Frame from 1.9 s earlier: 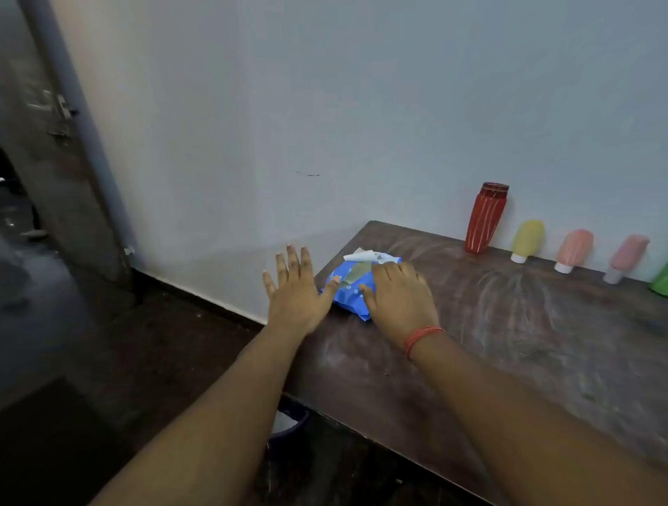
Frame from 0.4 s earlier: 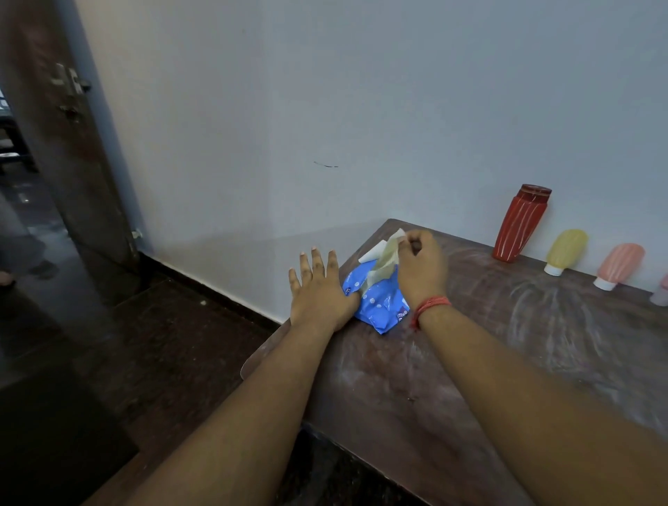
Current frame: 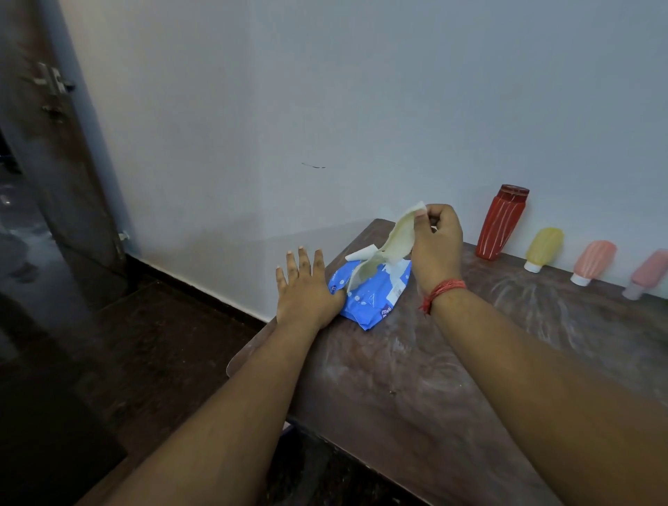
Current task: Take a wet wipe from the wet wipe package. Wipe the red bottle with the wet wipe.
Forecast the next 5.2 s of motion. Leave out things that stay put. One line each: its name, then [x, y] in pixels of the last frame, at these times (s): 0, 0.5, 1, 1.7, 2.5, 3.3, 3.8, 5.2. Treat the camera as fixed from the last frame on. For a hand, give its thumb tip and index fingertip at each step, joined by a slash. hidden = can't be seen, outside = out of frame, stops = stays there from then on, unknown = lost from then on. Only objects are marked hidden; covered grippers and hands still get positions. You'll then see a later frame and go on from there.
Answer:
white wet wipe: [398, 240] [452, 254] [546, 297] outside [664, 366] [667, 361] outside outside
left hand: [342, 284]/[315, 247] [345, 288]/[337, 246] [506, 298]/[487, 244] outside [647, 335]/[645, 325] [646, 340]/[635, 302] [651, 337]/[664, 315] [615, 307]/[613, 291]
right hand: [423, 212]/[419, 214] [479, 223]/[474, 224] [583, 262]/[573, 267] outside outside outside outside outside

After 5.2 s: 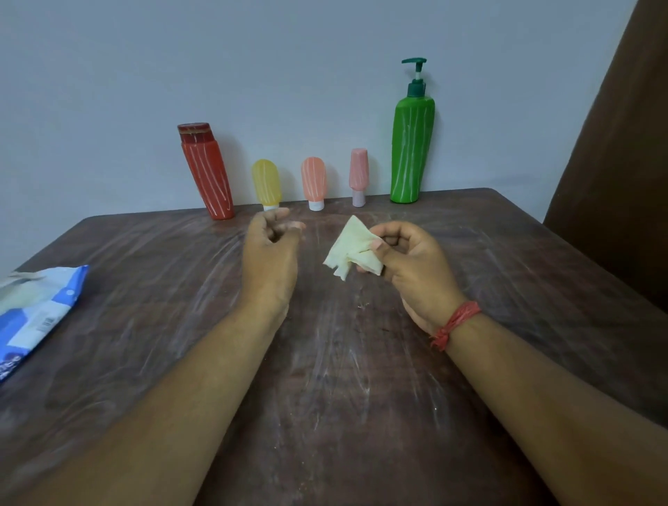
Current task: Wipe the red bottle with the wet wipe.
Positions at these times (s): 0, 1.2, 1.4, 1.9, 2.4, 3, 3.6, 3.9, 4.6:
white wet wipe: [354, 248] [338, 242] [349, 235] [391, 223] [404, 241] [408, 233] [412, 205] [416, 203] [421, 188]
red bottle: [207, 171] [220, 172] [234, 184] [344, 202] [376, 211] [342, 211] [376, 225] [377, 226] [382, 231]
left hand: [297, 225]/[289, 209] [247, 211]/[224, 204] [248, 212]/[223, 209] [363, 251]/[345, 240] [380, 264]/[363, 245] [373, 267]/[349, 225] [383, 281]/[372, 233] [385, 282]/[366, 232] [382, 287]/[376, 236]
right hand: [372, 243]/[369, 236] [359, 244]/[353, 232] [370, 238]/[365, 227] [407, 224]/[404, 213] [412, 210]/[402, 219] [423, 210]/[421, 209] [406, 215]/[403, 193] [412, 210]/[407, 193] [428, 206]/[417, 189]

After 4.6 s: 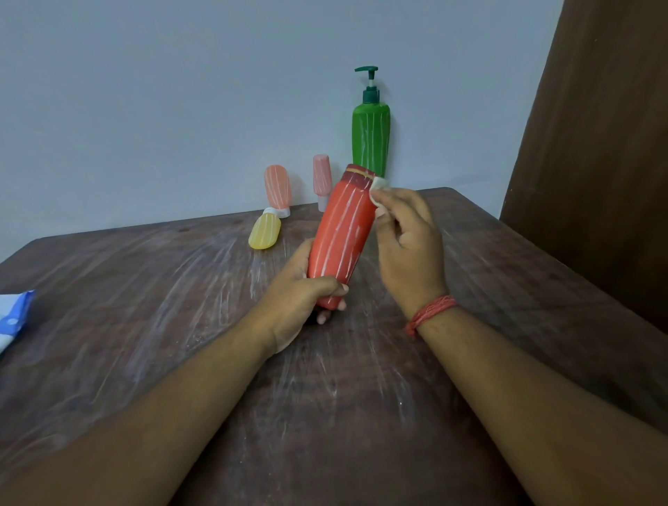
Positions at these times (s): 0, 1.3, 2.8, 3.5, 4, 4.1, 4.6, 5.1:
white wet wipe: [378, 191] [379, 167] [386, 196] [397, 202] [389, 183] [399, 188] [407, 197] [411, 207]
red bottle: [342, 234] [353, 238] [348, 234] [351, 237] [361, 251] stops
left hand: [348, 289]/[339, 240] [358, 297]/[339, 235] [353, 292]/[334, 235] [352, 298]/[345, 244] [350, 305]/[350, 250] [350, 304]/[350, 252] [347, 303]/[344, 251] [355, 305]/[343, 250]
right hand: [385, 207]/[375, 192] [373, 199]/[379, 171] [393, 203]/[382, 189] [410, 201]/[399, 184] [411, 203]/[401, 181] [411, 203]/[407, 178] [407, 197]/[402, 187] [393, 201]/[400, 193]

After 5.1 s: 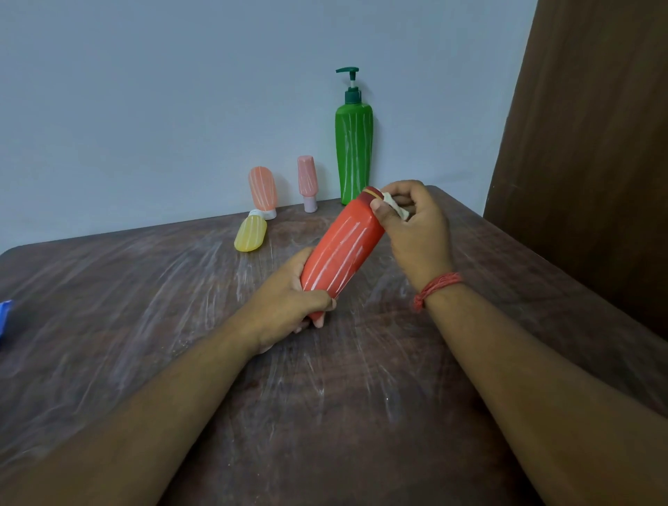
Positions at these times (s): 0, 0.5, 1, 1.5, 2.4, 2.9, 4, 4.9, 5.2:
white wet wipe: [395, 206] [398, 208] [369, 192] [345, 192] [336, 210] [320, 223] [354, 189] [355, 212] [339, 220]
red bottle: [343, 249] [343, 248] [342, 250] [330, 253] [330, 247] [326, 256] [334, 242] [325, 232] [316, 228]
left hand: [342, 303]/[329, 249] [339, 301]/[329, 250] [338, 303]/[332, 250] [334, 298]/[327, 245] [333, 293]/[324, 244] [334, 293]/[329, 244] [335, 293]/[328, 245] [327, 286]/[320, 239] [321, 282]/[315, 239]
right hand: [377, 200]/[384, 192] [377, 199]/[386, 201] [383, 199]/[376, 180] [347, 229]/[332, 215] [358, 221]/[345, 204] [341, 236]/[325, 212] [364, 209]/[363, 185] [354, 213]/[356, 203] [344, 213]/[344, 211]

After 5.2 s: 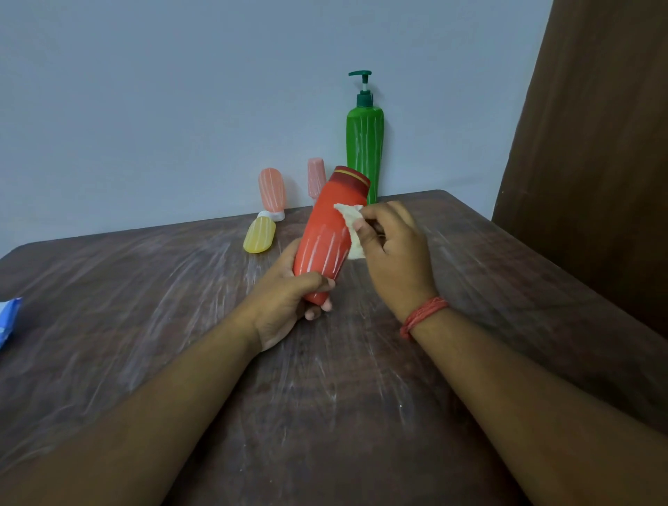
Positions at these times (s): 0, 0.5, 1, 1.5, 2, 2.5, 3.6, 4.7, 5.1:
white wet wipe: [352, 224] [379, 213] [348, 241] [368, 222] [401, 201] [406, 206] [349, 231] [352, 222] [357, 221]
red bottle: [329, 232] [340, 237] [324, 232] [334, 233] [362, 253] [358, 256] [329, 239] stops
left hand: [334, 287]/[327, 242] [335, 293]/[335, 245] [328, 285]/[327, 245] [330, 291]/[334, 249] [350, 311]/[352, 259] [347, 311]/[345, 262] [330, 289]/[330, 249] stops
right hand: [358, 217]/[357, 216] [380, 207]/[384, 207] [349, 234]/[352, 235] [370, 219]/[371, 218] [410, 203]/[397, 196] [394, 199]/[392, 201] [354, 229]/[357, 224] [366, 227]/[359, 219] [360, 224]/[360, 214]

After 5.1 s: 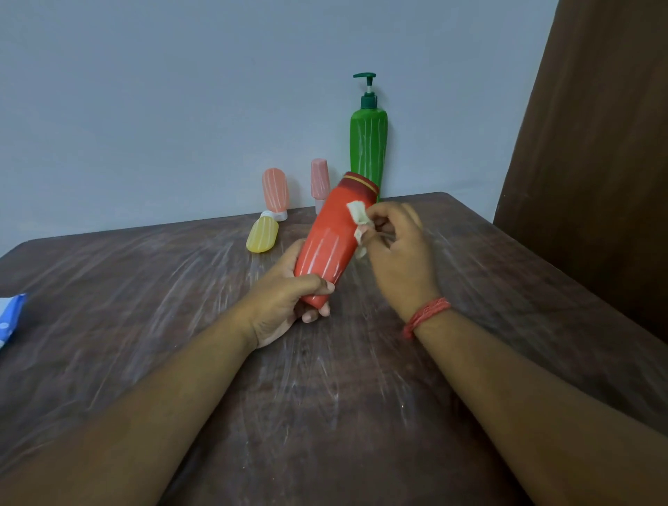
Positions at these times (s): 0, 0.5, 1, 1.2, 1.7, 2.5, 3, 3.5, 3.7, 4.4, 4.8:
white wet wipe: [360, 222] [388, 222] [352, 237] [381, 225] [353, 243] [342, 220] [331, 230] [331, 232] [323, 238] [322, 243] [366, 196]
red bottle: [333, 236] [346, 243] [329, 235] [344, 241] [327, 231] [337, 235] [329, 252] [330, 250] [328, 249] [339, 257] [346, 250]
left hand: [334, 290]/[334, 248] [341, 297]/[342, 249] [333, 288]/[332, 245] [341, 295]/[342, 248] [332, 287]/[329, 240] [342, 286]/[332, 241] [338, 304]/[320, 254] [337, 304]/[320, 253] [336, 302]/[320, 253] [344, 306]/[332, 250] [343, 307]/[328, 253]
right hand: [363, 225]/[364, 215] [389, 217]/[395, 214] [357, 237]/[357, 232] [388, 223]/[387, 218] [352, 241]/[356, 236] [355, 229]/[351, 220] [345, 237]/[342, 226] [349, 239]/[341, 227] [346, 245]/[336, 231] [346, 247]/[330, 233] [388, 213]/[372, 186]

